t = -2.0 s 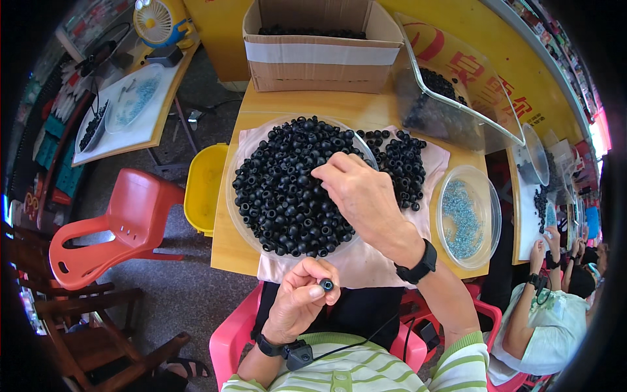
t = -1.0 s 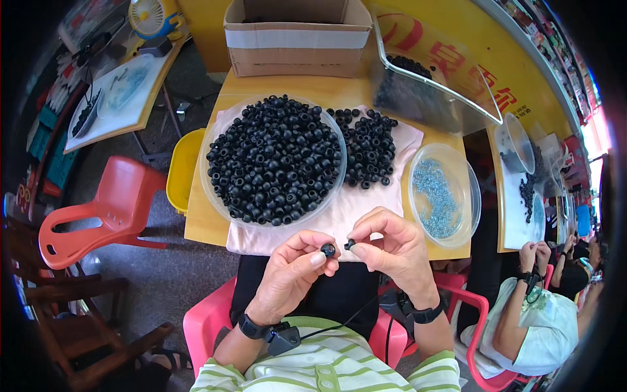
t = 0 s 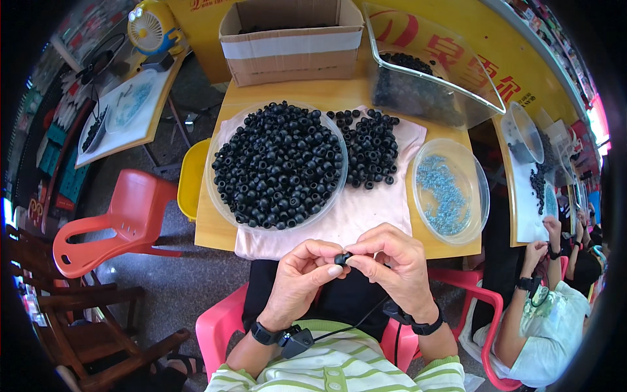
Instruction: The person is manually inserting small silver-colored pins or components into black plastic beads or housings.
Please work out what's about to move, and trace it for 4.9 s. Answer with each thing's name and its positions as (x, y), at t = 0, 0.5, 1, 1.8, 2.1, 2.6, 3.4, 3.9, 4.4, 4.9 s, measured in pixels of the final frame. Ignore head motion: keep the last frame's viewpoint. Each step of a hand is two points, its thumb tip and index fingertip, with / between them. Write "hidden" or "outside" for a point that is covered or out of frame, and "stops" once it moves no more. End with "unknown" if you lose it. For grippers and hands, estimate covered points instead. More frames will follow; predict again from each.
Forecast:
black plastic bead: (340, 260) (343, 260) (351, 267) hidden hidden hidden hidden hidden hidden hidden
black plastic bead: hidden hidden hidden hidden hidden (281, 179) (360, 245) (355, 246) (365, 250) (358, 263)
tiny silver-blue metal piece: hidden hidden hidden hidden hidden hidden hidden hidden (424, 223) (366, 263)
left hand: (336, 271)/(335, 254) (334, 267)/(339, 260) (343, 272)/(342, 266) (313, 191)/(306, 171) (300, 185)/(295, 174) (283, 184)/(278, 173) (352, 245)/(365, 233) (351, 250)/(356, 234) (358, 250)/(364, 239) (352, 269)/(355, 254)
right hand: (352, 261)/(351, 250) (352, 270)/(354, 251) (358, 274)/(357, 257) (429, 71)/(439, 79) (449, 95)/(457, 86) (436, 205)/(439, 202) (425, 207)/(429, 204) (433, 205)/(434, 202) (432, 226)/(429, 219) (377, 264)/(375, 255)

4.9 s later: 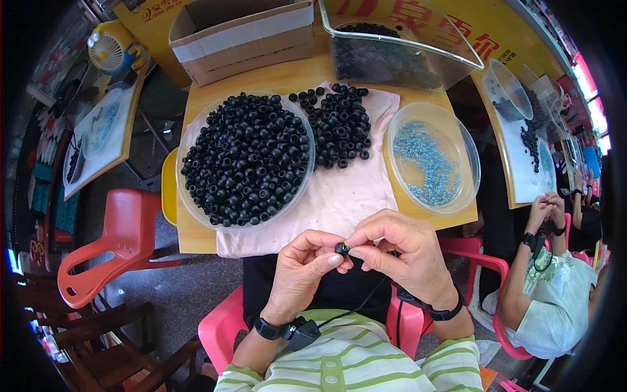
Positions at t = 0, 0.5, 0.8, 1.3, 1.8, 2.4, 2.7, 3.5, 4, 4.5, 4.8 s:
black plastic bead: (341, 249) (311, 243) (293, 238) (295, 246) (302, 251) (309, 256) (314, 251) (325, 253) (333, 256) hidden hidden
small black insert: hidden hidden hidden hidden (349, 191) (349, 197) (339, 225) (332, 248) hidden hidden hidden
left hand: (335, 257)/(337, 240) (305, 240)/(317, 234) (280, 242)/(293, 231) (284, 251)/(295, 237) (291, 256)/(300, 245) (300, 260)/(305, 252) (305, 256)/(310, 246) (319, 261)/(324, 253) (325, 263)/(326, 256) (270, 208)/(263, 192) (277, 196)/(274, 177)
right hand: (359, 250)/(355, 240) (325, 262)/(315, 237) (298, 207)/(294, 194) (289, 170)/(291, 169) (360, 198)/(359, 192) (355, 202)/(354, 194) (345, 228)/(345, 219) (335, 256)/(336, 243) (339, 261)/(335, 243) (375, 54)/(390, 49) (392, 34)/(407, 37)

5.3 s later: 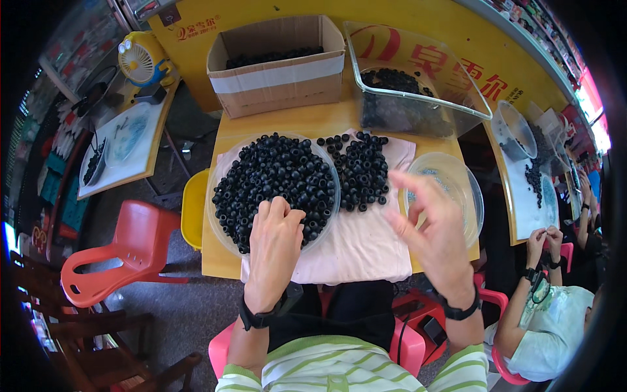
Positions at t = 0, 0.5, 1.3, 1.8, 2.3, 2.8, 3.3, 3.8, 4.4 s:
black plastic bead: hidden hidden hidden (358, 250) (359, 255) (360, 261) (362, 267) (361, 313) hidden
tiny silver-blue metal piece: hidden hidden hidden hidden hidden hidden (400, 254) (371, 315) hidden
left hand: (299, 228)/(301, 214) (293, 226)/(294, 220) (331, 242)/(334, 233) (358, 260)/(361, 239) (350, 263)/(353, 251) (351, 259)/(355, 249) (359, 275)/(359, 260) (358, 323)/(357, 304) (332, 321)/(339, 305)
right hand: (389, 213)/(400, 178) (379, 268)/(384, 244) (375, 265)/(377, 248) (383, 259)/(386, 246) (424, 221)/(427, 216) (413, 215)/(420, 211) (405, 261)/(404, 250) (381, 318)/(379, 309) (351, 331)/(343, 324)

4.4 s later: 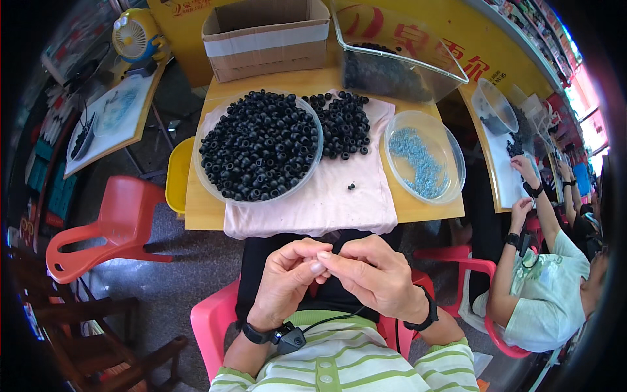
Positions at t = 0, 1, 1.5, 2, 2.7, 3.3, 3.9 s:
black plastic bead: hidden (309, 226) (326, 226) (331, 230) (336, 222) (386, 119) hidden
small black insert: (351, 186) (351, 190) (351, 192) (338, 221) hidden hidden hidden
left hand: (318, 264)/(324, 246) (306, 226)/(303, 217) (319, 229)/(325, 218) (325, 238)/(326, 225) (327, 230)/(332, 219) (327, 183)/(328, 170) (302, 162)/(300, 150)
right hand: (338, 273)/(329, 257) (340, 204)/(343, 197) (352, 201)/(351, 191) (345, 226)/(339, 210) (342, 235)/(340, 207) (388, 136)/(390, 112) (398, 47)/(410, 58)

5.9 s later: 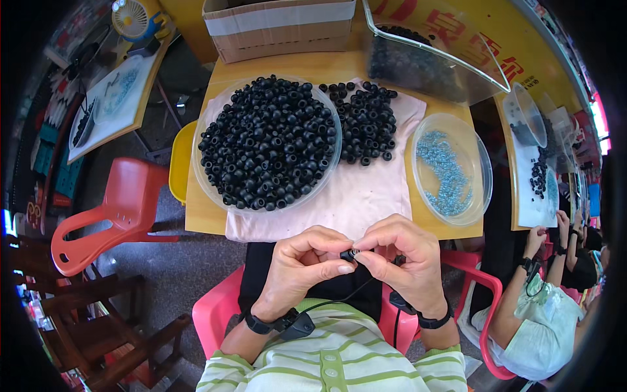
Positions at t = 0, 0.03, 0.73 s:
black plastic bead: (347, 255) (348, 255) (322, 242)
left hand: (345, 269)/(346, 247) (345, 268)/(347, 246) (316, 248)/(317, 234)
right hand: (361, 257)/(361, 246) (361, 256)/(361, 245) (337, 252)/(330, 236)

